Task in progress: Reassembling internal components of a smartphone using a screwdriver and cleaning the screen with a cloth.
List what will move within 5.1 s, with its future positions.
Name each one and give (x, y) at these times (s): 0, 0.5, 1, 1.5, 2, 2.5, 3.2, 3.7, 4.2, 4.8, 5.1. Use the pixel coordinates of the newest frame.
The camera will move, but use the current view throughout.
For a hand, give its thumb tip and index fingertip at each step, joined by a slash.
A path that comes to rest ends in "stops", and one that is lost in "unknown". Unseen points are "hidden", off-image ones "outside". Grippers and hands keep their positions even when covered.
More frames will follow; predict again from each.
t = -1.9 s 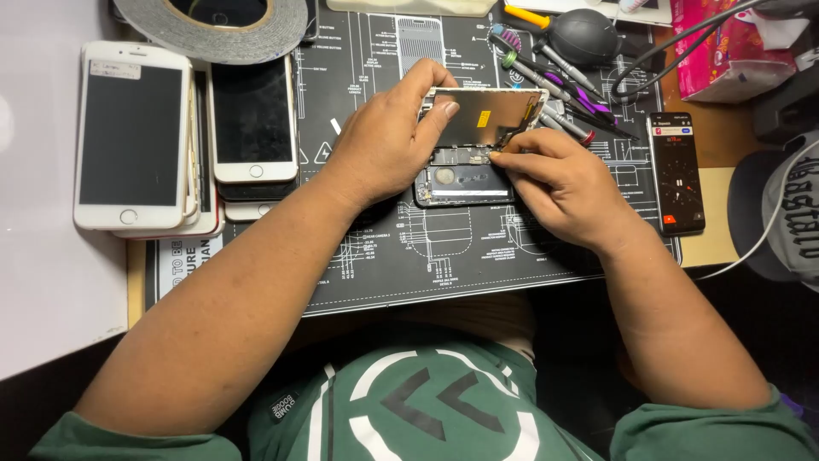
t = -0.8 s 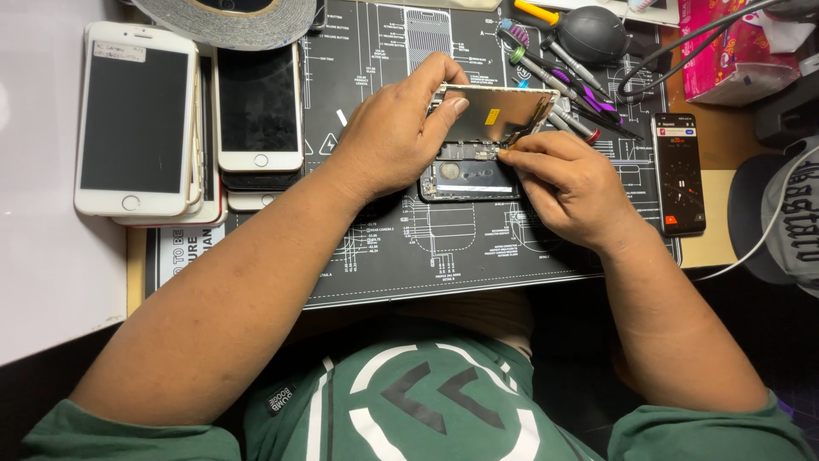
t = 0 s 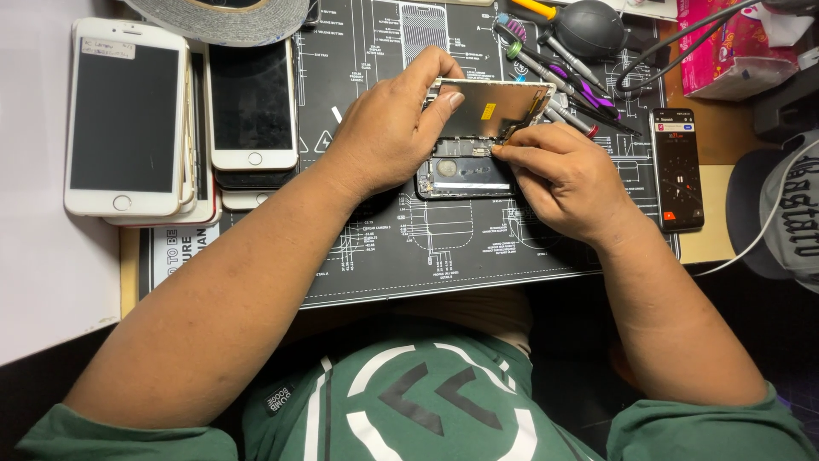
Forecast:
left hand: (455, 95)/(450, 91) (455, 96)/(451, 91) (453, 96)/(449, 93) (452, 95)/(450, 92) (453, 97)/(449, 93) (450, 104)/(448, 89) (451, 106)/(452, 90) (448, 108)/(448, 67) (444, 112)/(437, 64) (457, 110)/(456, 79) (470, 130)/(470, 125)
right hand: (519, 163)/(498, 152) (522, 163)/(500, 152) (522, 164)/(499, 152) (511, 164)/(495, 153) (509, 170)/(493, 152) (523, 173)/(499, 150) (520, 167)/(500, 151) (543, 179)/(524, 157) (531, 178)/(516, 154) (547, 176)/(546, 146) (581, 140)/(585, 130)

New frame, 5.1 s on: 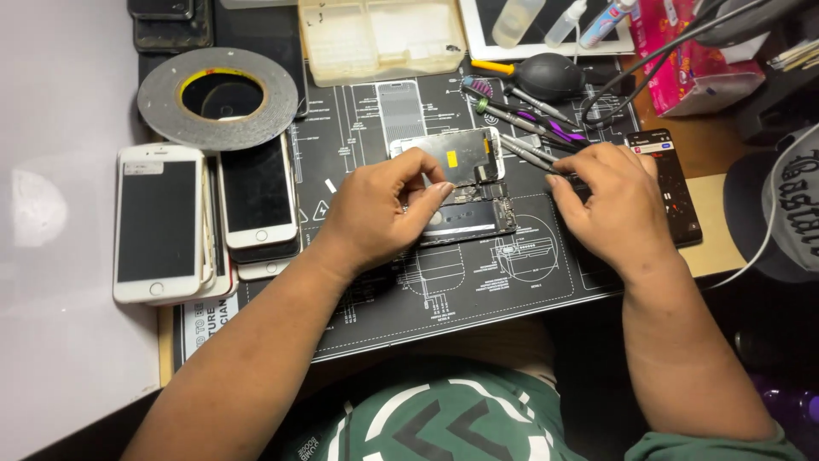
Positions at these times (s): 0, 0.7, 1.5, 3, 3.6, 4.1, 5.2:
blue-capped screwdriver: (526, 155) (525, 117) (438, 150) (389, 119) (401, 100) hidden (485, 114)
red-capped screwdriver: (536, 151) (539, 122) (469, 146) (524, 115) (562, 103) (611, 87) (586, 87)
yellowed plastic case with hinged lid: (381, 36) (381, 36) (381, 36) (381, 36) (381, 36) (381, 36) (425, 4)
left hand: (440, 190)/(439, 186) (431, 187)/(432, 182) (420, 151)/(421, 131) (389, 139)/(389, 132) (398, 97)/(379, 60) (485, 108)/(511, 95) outside
right hand: (553, 179)/(556, 169) (546, 141)/(558, 138) (482, 148)/(459, 138) (521, 121)/(520, 115) (552, 104)/(559, 103) (576, 86)/(581, 73) (568, 87)/(565, 84)

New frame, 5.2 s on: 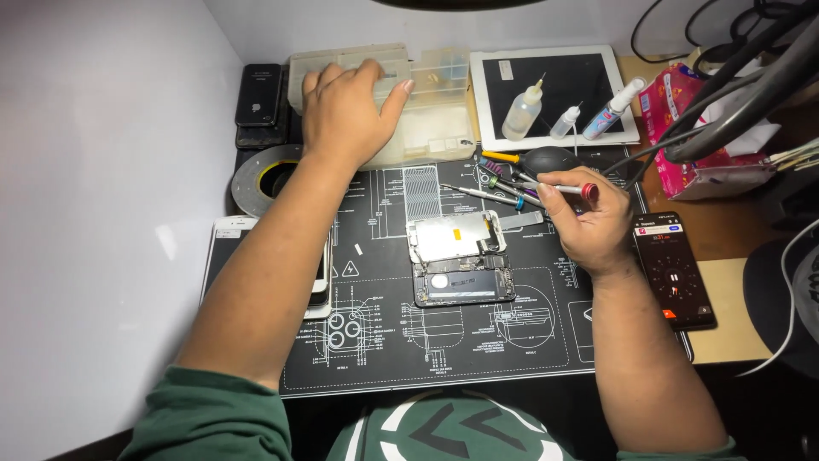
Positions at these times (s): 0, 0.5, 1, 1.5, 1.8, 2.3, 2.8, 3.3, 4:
red-capped screwdriver: (558, 187) (556, 189) (548, 196) (539, 196) (535, 197) (534, 200) (533, 201) (531, 198) (551, 195)
clear plastic screw organizer box: (342, 67) (342, 67) (358, 78) (356, 78) (342, 63) (417, 135) (434, 165) (435, 160) (427, 189)
yellowed plastic case with hinged lid: (425, 128) (427, 126) (397, 135) stops
left hand: (407, 85)/(381, 82) (444, 83)/(420, 90) (324, 124)/(340, 47) (325, 120)/(322, 53) (320, 103)/(304, 27) (383, 179)/(386, 94) (394, 204)/(403, 127) (391, 197)/(407, 125) (396, 230)/(395, 156)
right hand: (545, 185)/(543, 182) (543, 188)/(541, 183) (531, 196)/(529, 190) (525, 195)/(522, 192) (521, 195)/(512, 191) (518, 198)/(511, 193) (517, 196)/(512, 193) (516, 195)/(511, 192) (539, 185)/(525, 192)

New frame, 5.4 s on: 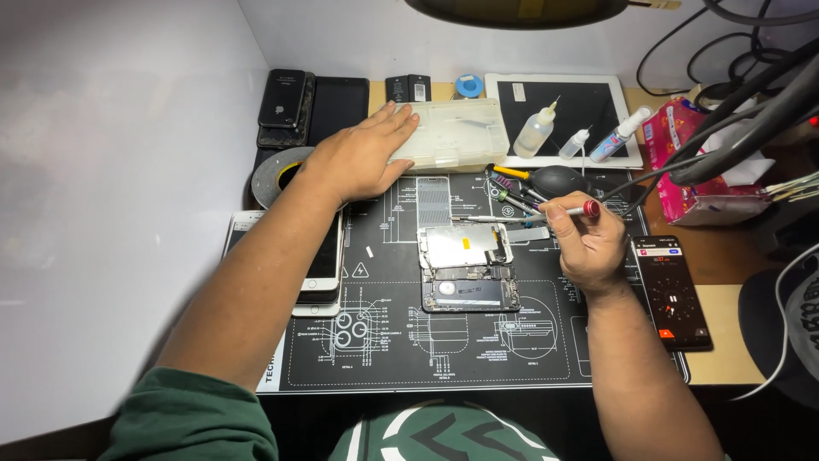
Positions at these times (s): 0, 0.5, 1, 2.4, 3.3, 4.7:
left hand: (409, 163)/(414, 122) (412, 122)/(414, 95) (353, 80)/(357, 82) (363, 133)/(393, 126) (373, 116)/(385, 116) (380, 125)/(385, 98)
right hand: (553, 202)/(541, 210) (564, 201)/(556, 197) (554, 206)/(552, 200) (538, 217)/(533, 214) stops

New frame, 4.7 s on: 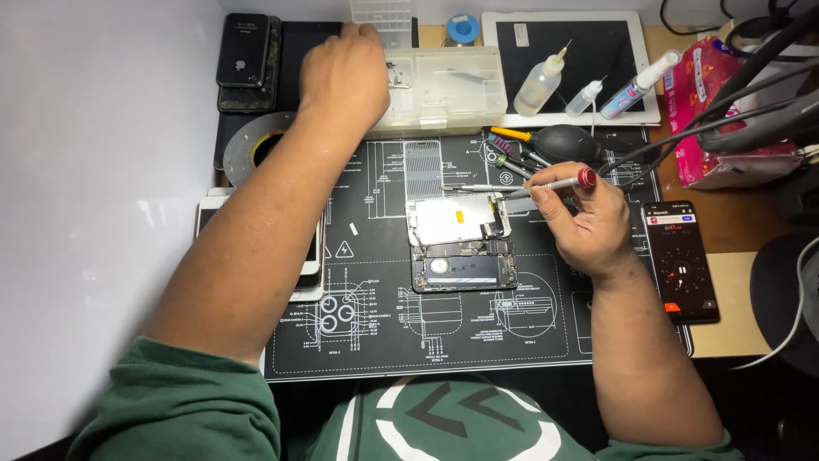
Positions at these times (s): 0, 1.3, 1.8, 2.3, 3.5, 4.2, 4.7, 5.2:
red-capped screwdriver: (554, 184) (524, 259) (527, 245) (521, 254) stops
green-capped screwdriver: (518, 169) (518, 169) (518, 169) (518, 169) (500, 271) (506, 273) (548, 242) (529, 236)
left hand: (360, 78)/(363, 44) (429, 268)/(436, 273) (431, 270)/(433, 278) (426, 271)/(429, 278) (427, 267)/(439, 275) stops
right hand: (540, 188)/(533, 186) (533, 257)/(530, 244) (537, 257)/(549, 252) (539, 180)/(543, 177) (469, 276)/(471, 268) (475, 273)/(480, 265) (509, 243)/(519, 239) (499, 238)/(508, 235)

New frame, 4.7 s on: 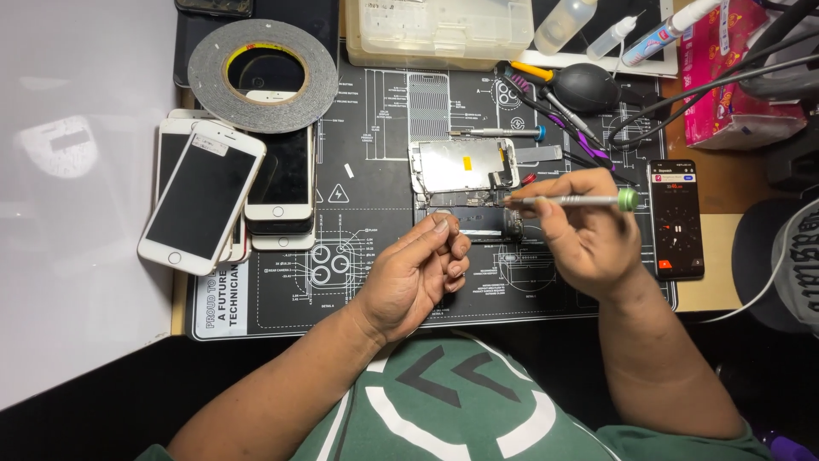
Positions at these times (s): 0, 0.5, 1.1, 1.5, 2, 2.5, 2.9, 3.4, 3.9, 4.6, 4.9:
green-capped screwdriver: (578, 200) (550, 193) (538, 196) (527, 194) (525, 190) (529, 187) (523, 194) (533, 186) (529, 191) (537, 186) (530, 192)
right hand: (540, 199)/(551, 195) (522, 194)/(530, 191) (514, 204)/(520, 196) (501, 197)/(516, 197) (523, 197)/(538, 157) (517, 189)/(526, 159) (515, 199)/(525, 170) (521, 194)/(540, 157) (515, 193)/(534, 165) (523, 190)/(548, 154) (518, 197)/(538, 164)

